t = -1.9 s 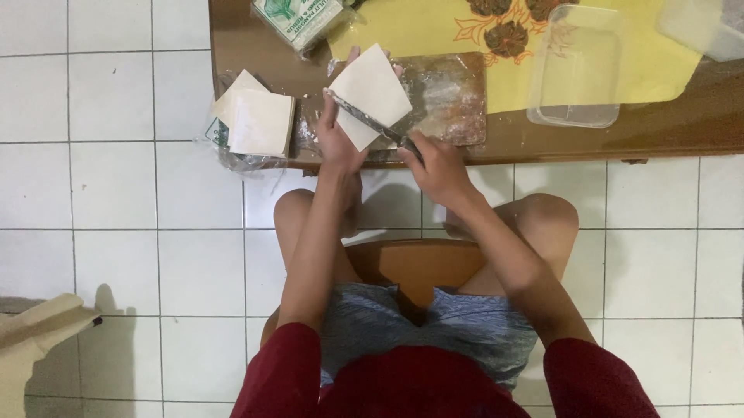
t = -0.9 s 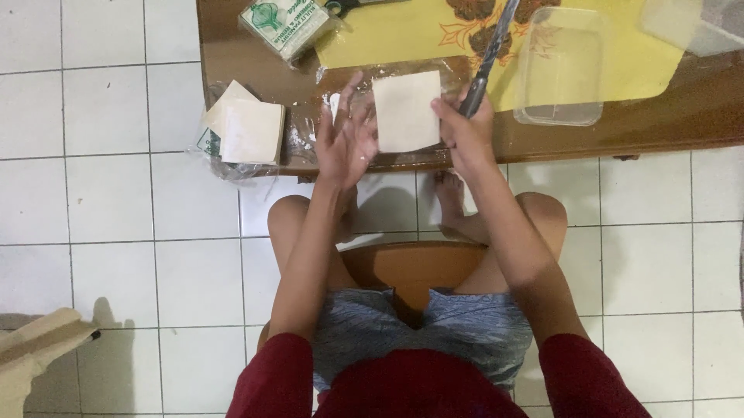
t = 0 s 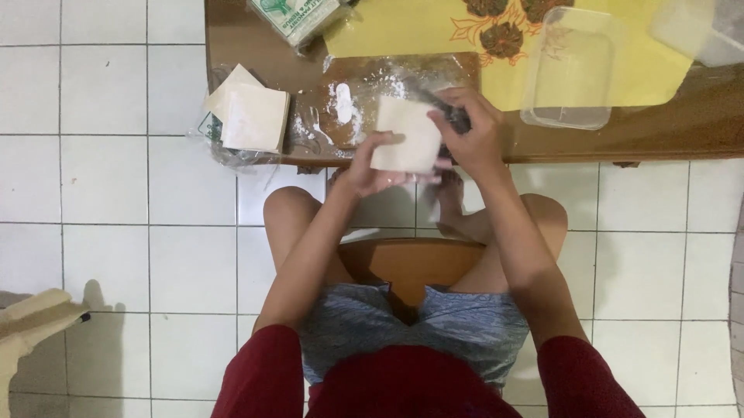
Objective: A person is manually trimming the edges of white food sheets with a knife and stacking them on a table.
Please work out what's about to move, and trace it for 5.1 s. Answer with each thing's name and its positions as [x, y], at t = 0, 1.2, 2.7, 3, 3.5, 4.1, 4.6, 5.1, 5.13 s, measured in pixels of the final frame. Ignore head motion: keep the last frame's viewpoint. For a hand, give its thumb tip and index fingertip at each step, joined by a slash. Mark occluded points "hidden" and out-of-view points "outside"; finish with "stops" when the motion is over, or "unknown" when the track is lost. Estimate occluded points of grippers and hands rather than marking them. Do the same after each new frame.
white square dough sheet: [407, 136] [350, 93] [365, 97] [366, 99] [369, 99] [347, 90] stops
black-handled kitchen knife: [421, 93] [385, 109] [390, 114] [395, 111] [393, 118] [405, 107] [385, 111] [373, 116] [373, 116]
left hand: [396, 132]/[433, 128] [334, 90]/[351, 83] [360, 102]/[374, 95] [357, 101]/[373, 94] [359, 99]/[377, 92] [316, 71]/[339, 59] [308, 67]/[333, 59] [308, 60]/[336, 53] [309, 62]/[336, 54]
right hand: [426, 106]/[444, 110] [397, 136]/[402, 155] [399, 134]/[398, 158] [403, 130]/[400, 153] [397, 130]/[398, 153] [405, 127]/[407, 139] [392, 134]/[398, 152] [386, 140]/[394, 157] [386, 139]/[395, 154]

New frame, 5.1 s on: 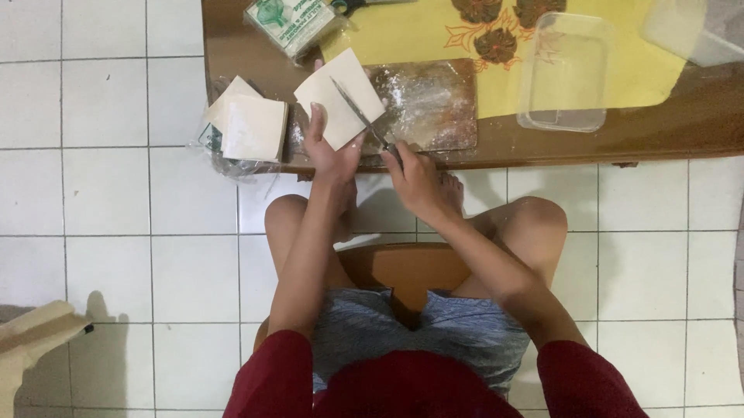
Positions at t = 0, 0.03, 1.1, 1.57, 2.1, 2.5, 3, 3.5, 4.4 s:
white square dough sheet: [341, 99] [341, 98] [340, 100] [372, 109] [412, 102] [405, 119] [358, 98] stops
black-handled kitchen knife: [370, 125] [370, 126] [411, 118] [373, 135] [508, 60] [489, 62] [392, 121] [386, 113] [397, 108]
left hand: [305, 75]/[332, 66] [305, 76]/[331, 67] [307, 87]/[332, 73] [361, 111]/[382, 99] [375, 113]/[378, 95] [371, 98]/[398, 90] [326, 90]/[355, 80] [314, 90]/[345, 76] [311, 94]/[347, 78]
right hand: [383, 149]/[392, 165] [384, 148]/[393, 163] [405, 133]/[399, 152] [386, 150]/[395, 152] [449, 105]/[468, 110] [437, 109]/[463, 108] [407, 138]/[409, 156] [400, 130]/[408, 149] [410, 125]/[413, 141]

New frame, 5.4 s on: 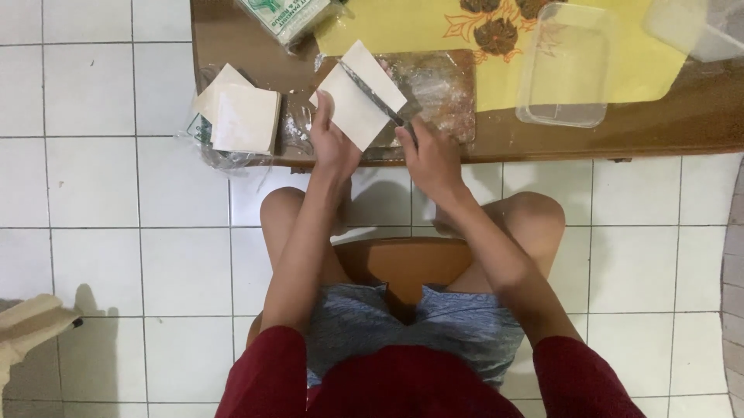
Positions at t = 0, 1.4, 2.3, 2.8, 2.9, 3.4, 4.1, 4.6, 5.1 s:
black-handled kitchen knife: [382, 106] [405, 94] [388, 100] [400, 96] [381, 113] [390, 104] [387, 109] [385, 108] [401, 102]
left hand: [317, 78]/[358, 69] [306, 84]/[346, 70] [309, 78]/[355, 63] [314, 78]/[353, 67] [314, 72]/[357, 63] [312, 85]/[355, 75] [313, 70]/[357, 57] [293, 71]/[334, 55] [292, 74]/[334, 55]
right hand: [395, 127]/[408, 138] [417, 115]/[423, 130] [400, 121]/[412, 133] [410, 117]/[414, 132] [393, 133]/[406, 146] [404, 122]/[412, 143] [398, 126]/[409, 145] [396, 131]/[407, 146] [408, 123]/[416, 132]

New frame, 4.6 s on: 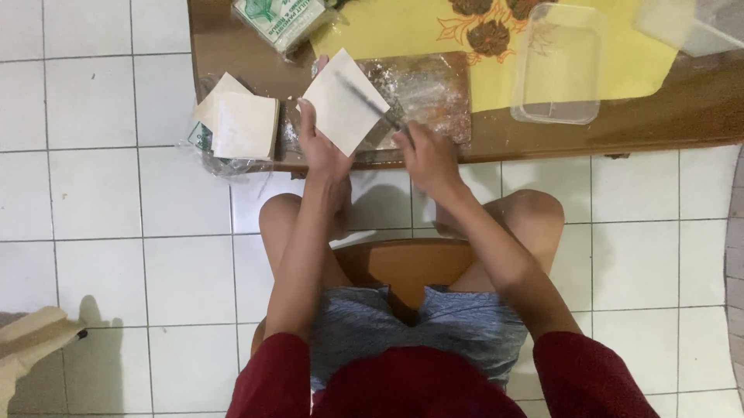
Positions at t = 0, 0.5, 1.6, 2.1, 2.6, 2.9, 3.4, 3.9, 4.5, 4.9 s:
white square dough sheet: [344, 101] [346, 104] [345, 104] [356, 110] [340, 104] [336, 105] [341, 105] [338, 104] [344, 105] [370, 113]
black-handled kitchen knife: [381, 111] [397, 105] [398, 105] [385, 123] [361, 132] [383, 119] [377, 119] [378, 114] [405, 102] [431, 82]
left hand: [290, 78]/[330, 61] [289, 80]/[329, 61] [291, 84]/[327, 65] [295, 81]/[337, 64] [283, 76]/[324, 59] [276, 83]/[317, 66] [289, 102]/[313, 61] [286, 104]/[308, 59] [289, 100]/[308, 58] [310, 91]/[352, 70]
right hand: [393, 133]/[404, 147] [404, 125]/[413, 134] [403, 120]/[408, 134] [395, 138]/[393, 157] [381, 150]/[392, 167] [394, 136]/[398, 156] [393, 143]/[399, 146] [393, 138]/[401, 136] [416, 119]/[413, 140] [397, 132]/[405, 122]

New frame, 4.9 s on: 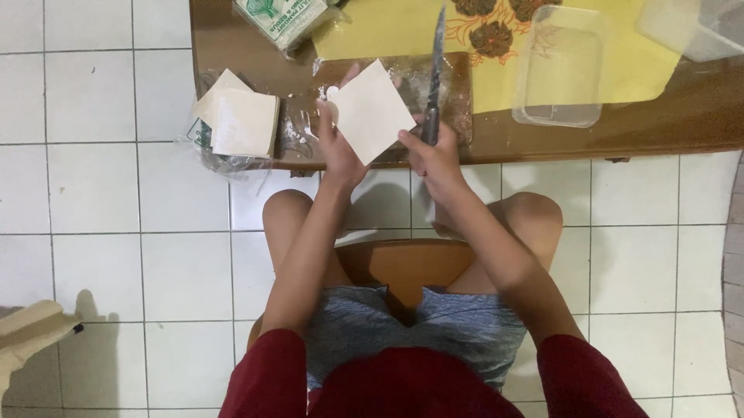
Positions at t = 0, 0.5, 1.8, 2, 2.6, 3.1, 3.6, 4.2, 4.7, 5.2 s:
white square dough sheet: [372, 111] [391, 100] [388, 92] [394, 97] [416, 113] [450, 92] [425, 103] [433, 95] [436, 101] [421, 107]
black-handled kitchen knife: [435, 81] [460, 85] [439, 70] [461, 65] [480, 59] [515, 52] [469, 60] [485, 61] [490, 62] [465, 64]
left hand: [313, 88]/[355, 68] [356, 108]/[367, 71] [374, 101]/[366, 77] [380, 101]/[367, 82] [399, 117]/[392, 91] [402, 108]/[392, 72] [340, 95]/[327, 80] [334, 98]/[324, 81] [367, 100]/[373, 101] [366, 101]/[373, 101]
right hand: [399, 132]/[407, 122] [437, 105]/[429, 109] [414, 124]/[420, 133] [426, 112]/[432, 124] [446, 110]/[454, 101] [477, 104]/[488, 86] [448, 110]/[456, 97] [456, 102]/[463, 87] [460, 108]/[467, 90] [445, 112]/[450, 112]

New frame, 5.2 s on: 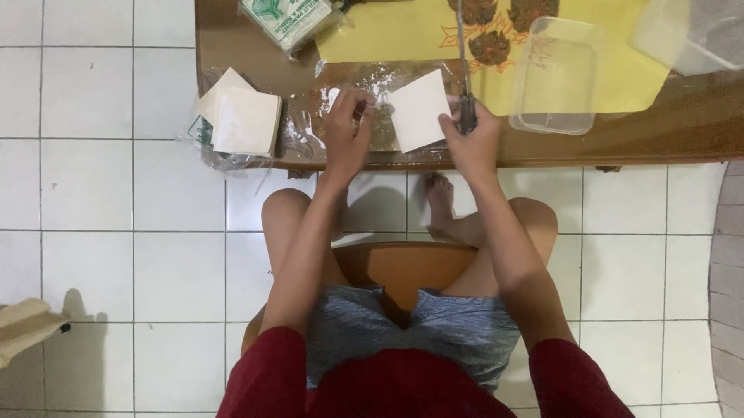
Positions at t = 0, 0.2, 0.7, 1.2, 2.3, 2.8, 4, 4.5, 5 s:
white square dough sheet: [421, 110] [433, 113] [424, 121] [446, 105] [425, 108] stops
black-handled kitchen knife: [464, 70] [486, 66] [466, 72] [500, 66] [468, 72] [444, 92] [426, 120] stops
left hand: [367, 103]/[374, 103] [368, 104]/[375, 105] [367, 101]/[372, 101] [370, 106]/[377, 105] [403, 142]/[412, 134] [412, 137]/[416, 120] [414, 125]/[419, 99] [416, 123]/[420, 96] [413, 120]/[420, 96]
right hand: [443, 116]/[449, 116] [459, 117]/[463, 105] [447, 122]/[455, 112] [469, 111]/[475, 108] [454, 111]/[461, 106] [444, 128]/[438, 105] [424, 168]/[428, 126] [429, 161]/[430, 127] [429, 162]/[429, 128]

